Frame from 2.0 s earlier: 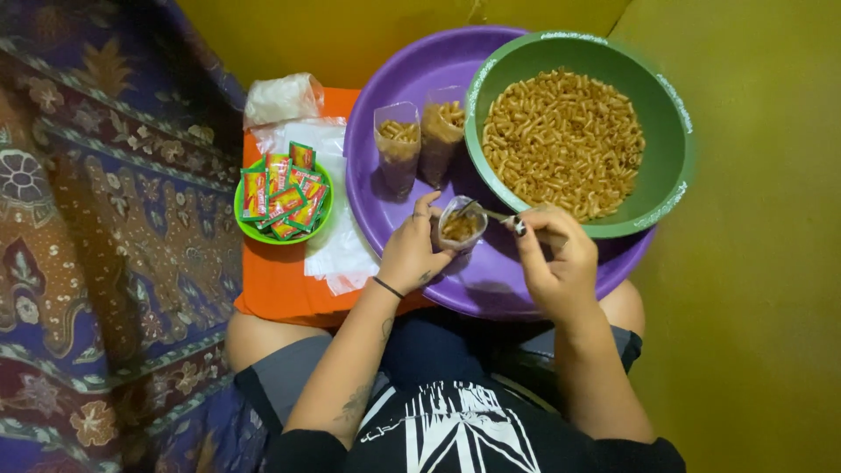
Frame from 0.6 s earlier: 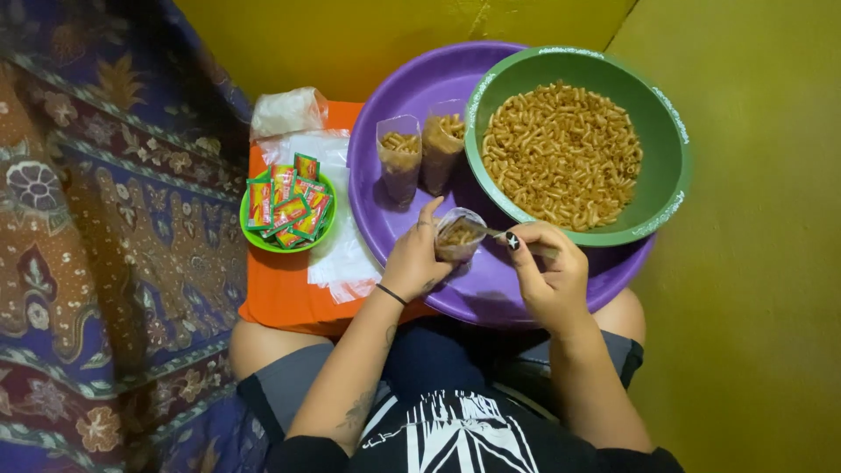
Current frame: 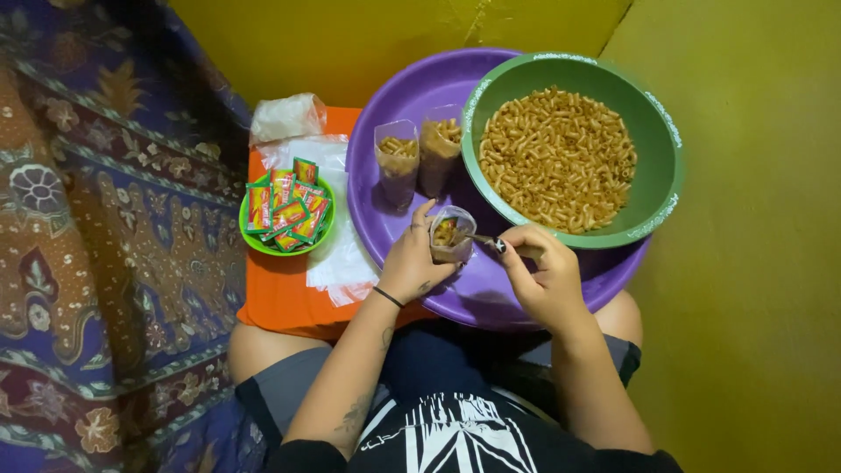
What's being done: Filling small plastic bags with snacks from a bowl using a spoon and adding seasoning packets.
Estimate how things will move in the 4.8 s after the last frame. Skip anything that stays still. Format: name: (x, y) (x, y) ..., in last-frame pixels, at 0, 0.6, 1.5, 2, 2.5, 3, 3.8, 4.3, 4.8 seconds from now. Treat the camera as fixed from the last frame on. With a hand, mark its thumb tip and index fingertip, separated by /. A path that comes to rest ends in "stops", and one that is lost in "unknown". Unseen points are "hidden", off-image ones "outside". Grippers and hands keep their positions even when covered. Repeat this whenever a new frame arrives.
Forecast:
metal spoon: (488, 242) (579, 197) (584, 200) (566, 191) (546, 200) (555, 205) (491, 250) (489, 250) (475, 251)
left hand: (452, 265)/(433, 201) (465, 280)/(426, 195) (465, 279)/(422, 195) (463, 277)/(424, 195) (464, 278)/(426, 199) (464, 276)/(425, 200) (444, 272)/(435, 208) (452, 265)/(435, 209) (450, 268)/(440, 210)
right hand: (502, 241)/(498, 250) (595, 205)/(583, 195) (637, 196)/(620, 199) (608, 200)/(593, 196) (567, 211)/(561, 204) (594, 206)/(584, 206) (514, 253)/(501, 263) (506, 248)/(502, 259) (478, 256)/(474, 252)

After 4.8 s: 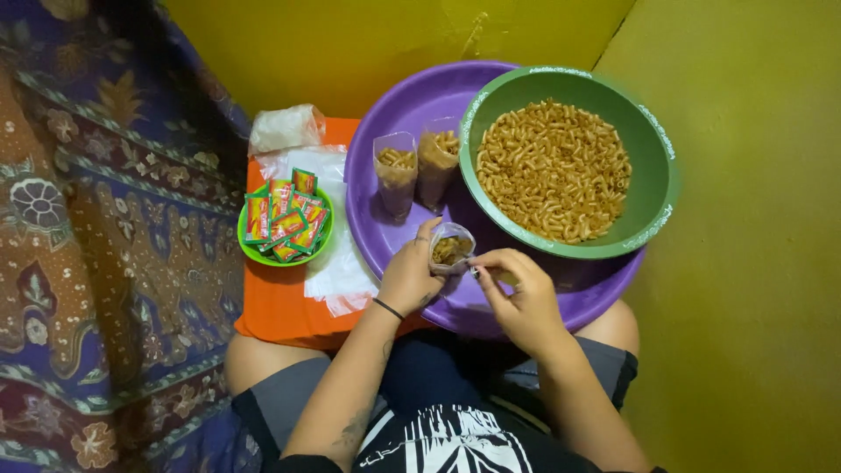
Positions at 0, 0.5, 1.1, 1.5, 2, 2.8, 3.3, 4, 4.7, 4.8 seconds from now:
metal spoon: (473, 263) (481, 255) (477, 259) (485, 255) (486, 255) (473, 242) (476, 227) (546, 189) (572, 190) (553, 197)
small clear plastic snack bag: (451, 250) (450, 246) (451, 247) (452, 248) (451, 248) (447, 232) (452, 231) (461, 241) stops
left hand: (448, 279)/(438, 221) (453, 275)/(437, 217) (447, 281)/(435, 217) (454, 277)/(436, 219) (448, 275)/(438, 222) (442, 262)/(435, 204) (449, 259)/(434, 199) (458, 270)/(448, 209) stops
right hand: (476, 268)/(472, 264) (485, 259)/(483, 260) (483, 265)/(481, 265) (493, 263)/(490, 266) (492, 259)/(490, 260) (482, 249)/(478, 246) (481, 227)/(480, 228) (562, 185)/(556, 183) (601, 174)/(587, 180) (588, 179)/(575, 187)

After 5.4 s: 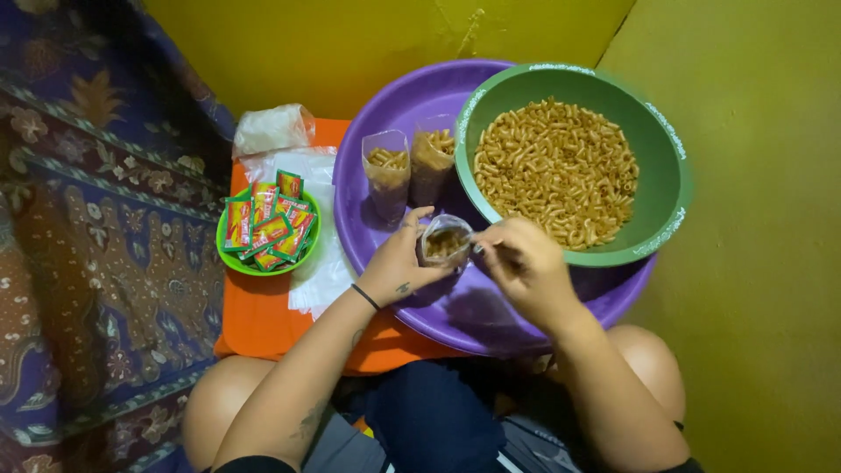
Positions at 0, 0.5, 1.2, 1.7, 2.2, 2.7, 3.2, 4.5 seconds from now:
metal spoon: (472, 244) (461, 257) (471, 253) (468, 246) (469, 239) (477, 237) (477, 240) (571, 176)
right hand: (481, 244)/(479, 244) (466, 253)/(460, 253) (478, 251)/(471, 249) (477, 247)/(478, 252) (477, 240)/(475, 252) (492, 238)/(490, 250) (486, 242)/(484, 254) (596, 179)/(583, 179)

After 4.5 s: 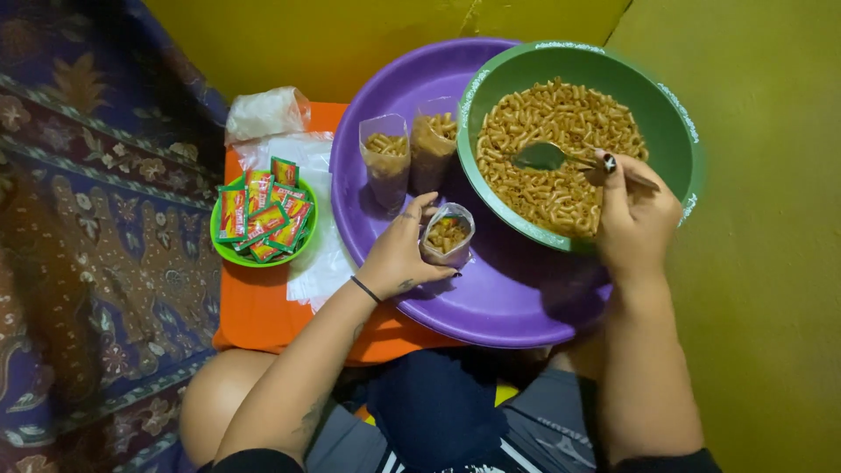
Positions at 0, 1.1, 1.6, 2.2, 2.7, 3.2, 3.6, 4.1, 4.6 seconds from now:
metal spoon: (582, 162) (540, 192) (564, 174) (567, 191) (551, 191) (472, 240) (471, 243) (456, 250) (457, 254)
left hand: (449, 277)/(433, 194) (450, 282)/(439, 199) (455, 281)/(432, 194) (453, 264)/(442, 255) (445, 247)/(436, 207) (442, 281)/(419, 191) (442, 278)/(422, 196) (438, 274)/(421, 194) (444, 272)/(427, 202)
right hand: (609, 164)/(595, 165) (573, 174)/(559, 182) (579, 179)/(571, 170) (597, 177)/(580, 182) (588, 171)/(568, 179) (487, 242)/(482, 242) (482, 241)/(478, 240) (467, 244)/(461, 248) (467, 247)/(463, 248)

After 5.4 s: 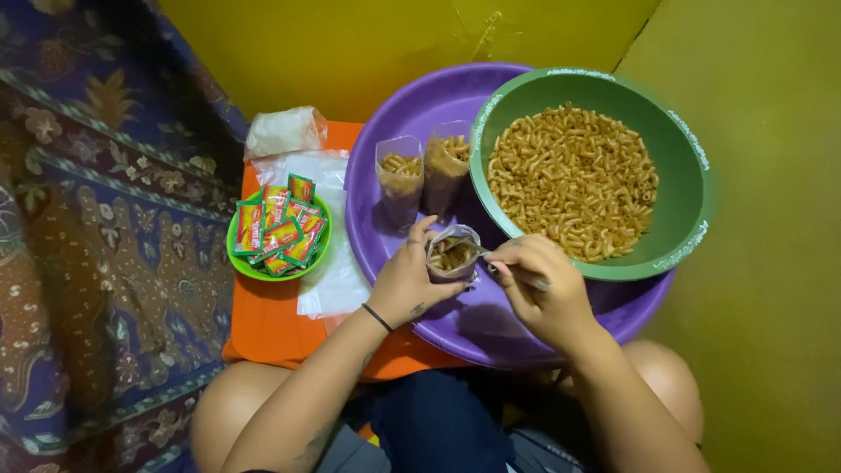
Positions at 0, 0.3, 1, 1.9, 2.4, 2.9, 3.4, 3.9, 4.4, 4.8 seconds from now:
metal spoon: (485, 259) (492, 259) (511, 236) (579, 199) (535, 222) (481, 263) (485, 261) (494, 258) (495, 254) (499, 251)
left hand: (461, 289)/(434, 218) (442, 283)/(434, 218) (451, 281)/(432, 216) (464, 282)/(445, 264) (445, 291)/(425, 220) (447, 286)/(434, 222) (444, 286)/(434, 223) (448, 289)/(434, 223) (445, 293)/(437, 220) (450, 288)/(437, 221)
right hand: (494, 259)/(490, 258) (500, 258)/(498, 267) (529, 236)/(526, 243) (610, 190)/(598, 193) (569, 208)/(558, 211) (490, 269)/(489, 273) (500, 266)/(493, 273) (512, 258)/(508, 270) (513, 256)/(509, 270) (515, 252)/(506, 264)

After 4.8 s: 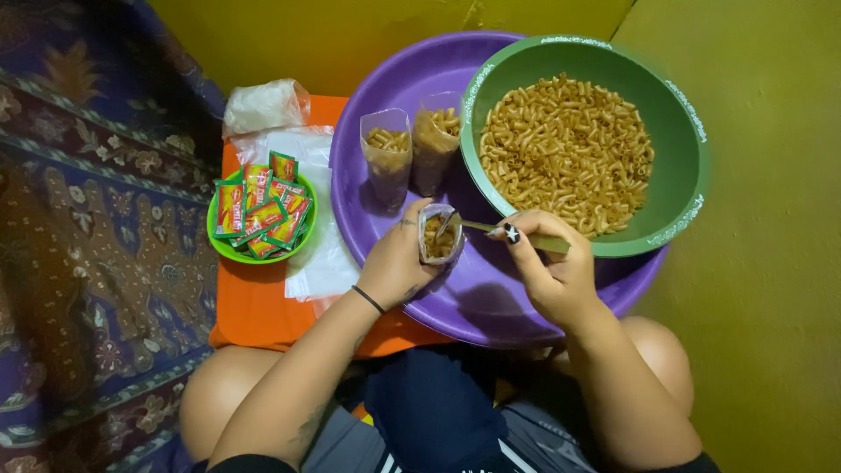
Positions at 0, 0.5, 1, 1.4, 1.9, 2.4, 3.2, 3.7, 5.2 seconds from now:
metal spoon: (493, 230) (557, 169) (549, 182) (572, 174) (515, 200) (499, 235) (490, 233) (493, 233) (561, 181)
left hand: (444, 269)/(429, 200) (445, 263)/(419, 193) (443, 254)/(417, 194) (444, 262)/(410, 193) (445, 258)/(416, 196) (441, 267)/(421, 197) (440, 259)/(424, 198) (444, 265)/(419, 195) (455, 259)/(425, 222)
right hand: (509, 230)/(501, 243) (601, 175)/(580, 171) (574, 183)/(558, 180) (616, 168)/(602, 168) (552, 209)/(538, 196) (522, 236)/(510, 246) (506, 240)/(494, 240) (510, 239)/(498, 243) (607, 169)/(591, 170)

